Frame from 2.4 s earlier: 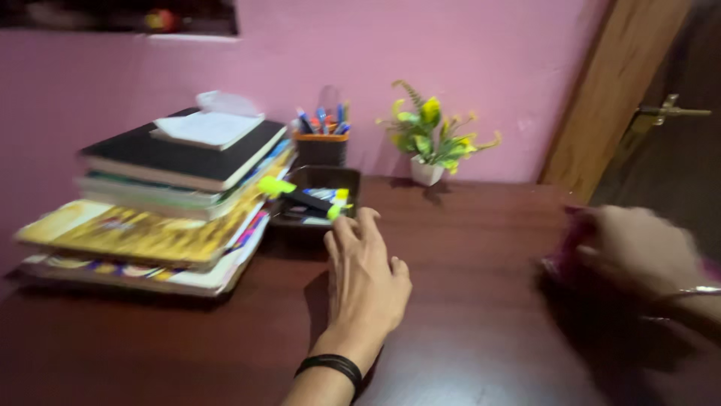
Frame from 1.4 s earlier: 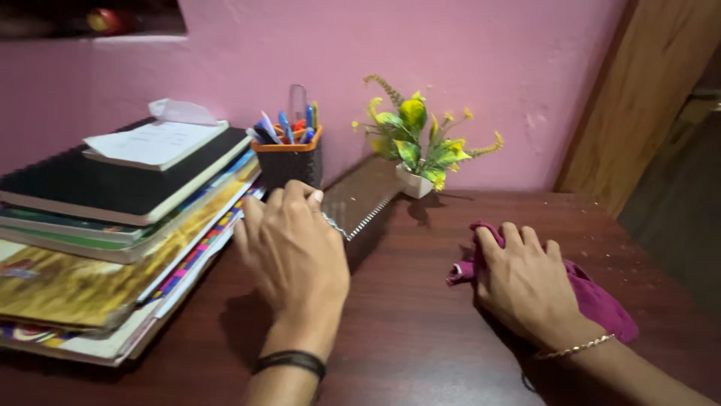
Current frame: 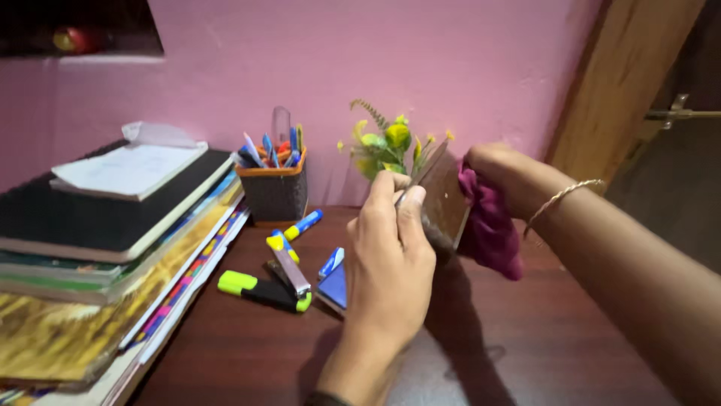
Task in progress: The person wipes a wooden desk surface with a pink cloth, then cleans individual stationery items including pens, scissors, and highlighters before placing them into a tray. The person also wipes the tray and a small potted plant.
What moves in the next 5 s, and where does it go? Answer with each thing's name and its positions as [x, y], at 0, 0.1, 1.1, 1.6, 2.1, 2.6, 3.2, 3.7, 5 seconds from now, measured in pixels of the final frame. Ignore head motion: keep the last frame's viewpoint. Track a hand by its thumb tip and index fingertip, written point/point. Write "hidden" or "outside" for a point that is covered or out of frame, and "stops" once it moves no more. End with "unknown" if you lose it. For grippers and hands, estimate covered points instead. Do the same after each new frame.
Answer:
pink cloth: [490, 226] [467, 244] [453, 235] [434, 263] [491, 267] [532, 273] [486, 251] [433, 287] [445, 235]
brown plastic tray: [437, 203] [423, 192] [407, 225] [392, 192] [436, 231] [472, 262] [463, 264] [441, 271] [427, 247]
left hand: [410, 190]/[406, 191] [397, 182]/[394, 181] [380, 160]/[393, 159] [413, 209]/[418, 190] [467, 247]/[439, 230] [433, 238]/[418, 222] [411, 245]/[394, 228] [382, 239]/[378, 227] [383, 224]/[378, 217]
right hand: [457, 157]/[454, 171] [448, 175]/[449, 178] [420, 169]/[397, 184] [441, 217]/[424, 224] [479, 238]/[498, 219] [529, 236]/[521, 216] [452, 255]/[476, 272] [436, 282]/[421, 280] [458, 261]/[444, 245]

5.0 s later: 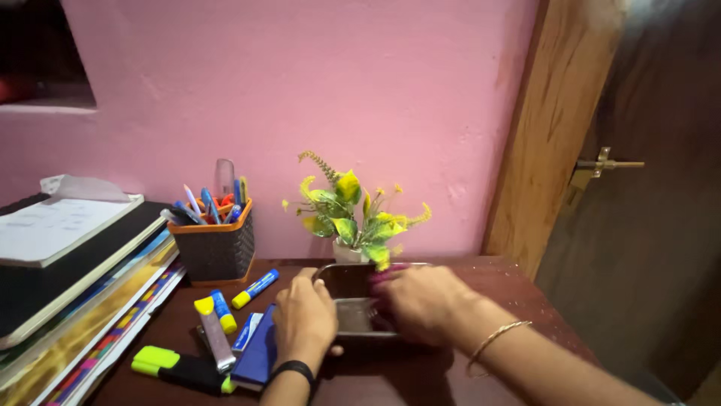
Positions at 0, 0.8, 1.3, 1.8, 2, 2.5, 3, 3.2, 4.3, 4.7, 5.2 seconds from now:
pink cloth: [389, 288] outside outside hidden hidden hidden hidden hidden [612, 252] outside [390, 344]
brown plastic tray: [370, 304] outside hidden hidden hidden hidden hidden hidden [496, 245] [436, 369] [448, 388]
left hand: [323, 281]/[319, 272] outside unknown
right hand: [403, 316]/[389, 298] outside outside unknown

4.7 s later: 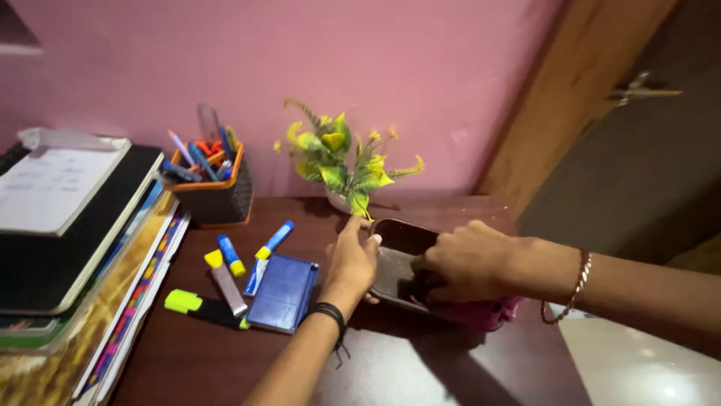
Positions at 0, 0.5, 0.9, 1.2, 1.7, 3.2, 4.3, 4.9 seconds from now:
pink cloth: [479, 310] [371, 248] [365, 241] [383, 226] [414, 182] [347, 152] [437, 272] [418, 170]
brown plastic tray: [415, 268] [426, 283] stops
flat blue and white case: [282, 293] [282, 293] [292, 300] [297, 284] [306, 203] [310, 247] [348, 213] [422, 244]
left hand: [378, 235]/[371, 229] [302, 266]/[293, 234] [309, 287]/[287, 253] [314, 265]/[289, 249] [315, 200]/[303, 197] [295, 175]/[334, 149] [269, 172]/[338, 154] [333, 164]/[408, 141]
right hand: [433, 296]/[429, 272] [346, 219]/[366, 207] [339, 206]/[360, 200] [380, 165]/[380, 186] [425, 158]/[422, 140] [323, 184]/[335, 161] [416, 200]/[402, 223] [388, 111]/[382, 115]

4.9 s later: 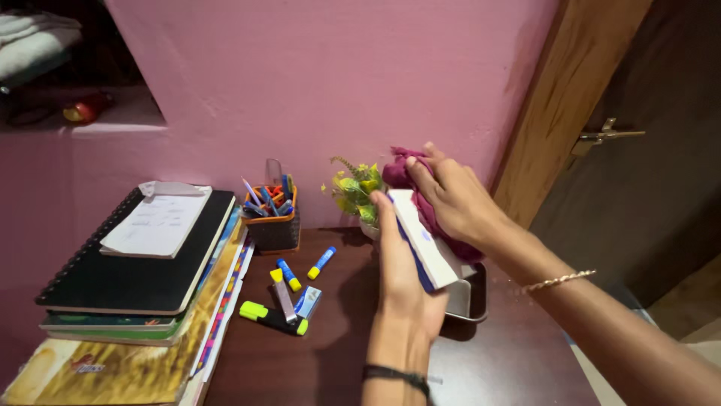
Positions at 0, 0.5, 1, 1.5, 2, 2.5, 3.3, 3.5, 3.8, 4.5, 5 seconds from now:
pink cloth: [426, 203] [456, 206] [514, 297] [487, 320] [486, 282] [461, 310] [409, 230] [453, 256] [378, 194] [443, 216] [450, 236]
flat blue and white case: [421, 240] [427, 221] [421, 263] [403, 269] [411, 292] stops
metal stapler with yellow tip: [283, 295] [283, 295] [283, 295] [283, 295] [283, 295] [265, 293] [332, 252] [365, 231] [372, 220] [392, 189] [435, 198]
left hand: [366, 200]/[419, 183] [369, 179]/[430, 167] [412, 248]/[403, 241] [431, 276]/[397, 270] [337, 284]/[335, 270] [305, 308]/[277, 296] [400, 255]/[389, 231] [363, 238]/[365, 223] [399, 219]/[395, 195] [392, 197]/[384, 186] [434, 238]/[437, 209]
right hand: [403, 164]/[400, 166] [436, 168]/[435, 171] [458, 279]/[455, 247] [436, 288]/[438, 268] [417, 297]/[414, 262] [395, 296]/[410, 261] [404, 206]/[404, 204] [428, 183]/[433, 188] [406, 184]/[401, 189] [470, 159]/[439, 177] [447, 154]/[432, 173]

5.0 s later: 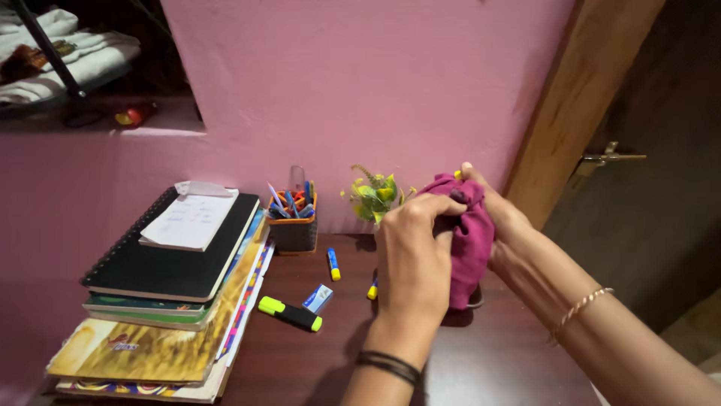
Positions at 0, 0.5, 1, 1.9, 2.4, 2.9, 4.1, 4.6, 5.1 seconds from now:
pink cloth: [465, 237] [447, 263] [539, 279] [494, 307] [492, 313] [417, 317] [523, 87] [576, 64] [609, 27]
metal stapler with yellow tip: [454, 192] [391, 174] [426, 230] [422, 260] [418, 254] hidden [431, 247] stops
black and neon yellow highlighter: [290, 314] [290, 314] [290, 314] [290, 314] [290, 314] [293, 338] outside outside outside
left hand: [450, 234]/[454, 206] [423, 248]/[420, 160] [413, 254]/[395, 244] [403, 259]/[406, 258] [400, 263]/[394, 247] [309, 319]/[271, 299] outside/[506, 9] outside/[554, 14] [536, 40]/[537, 83]
right hand: [465, 160]/[451, 178] [415, 185]/[423, 209] [472, 238]/[504, 241] [441, 283]/[460, 264] [445, 278]/[456, 259] [375, 280]/[390, 259] outside outside outside

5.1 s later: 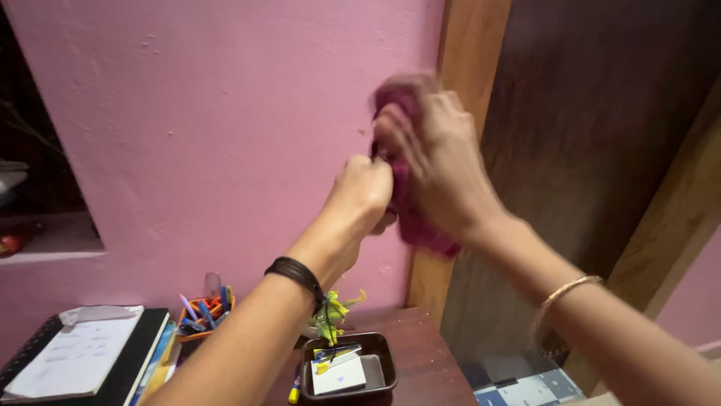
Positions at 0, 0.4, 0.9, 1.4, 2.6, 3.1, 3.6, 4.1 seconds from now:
pink cloth: [411, 180] [432, 214] [442, 170] [412, 193] [385, 227] [437, 247] [350, 247] [442, 349]
black and neon yellow highlighter: [390, 119] [382, 130] [372, 143] [409, 129] [337, 114] [335, 129] [327, 157] [351, 327]
left hand: [381, 168]/[390, 198] [412, 167]/[396, 200] [352, 144]/[362, 185] [379, 186]/[381, 188] [327, 82]/[344, 98] [322, 75]/[338, 102] [327, 132]/[349, 147] [331, 324]/[334, 316]
right hand: [405, 102]/[407, 95] [419, 140]/[418, 155] [465, 121]/[445, 138] [398, 111]/[390, 134] [341, 128]/[336, 154] [361, 142]/[367, 182] [340, 162]/[356, 175] [395, 326]/[404, 318]

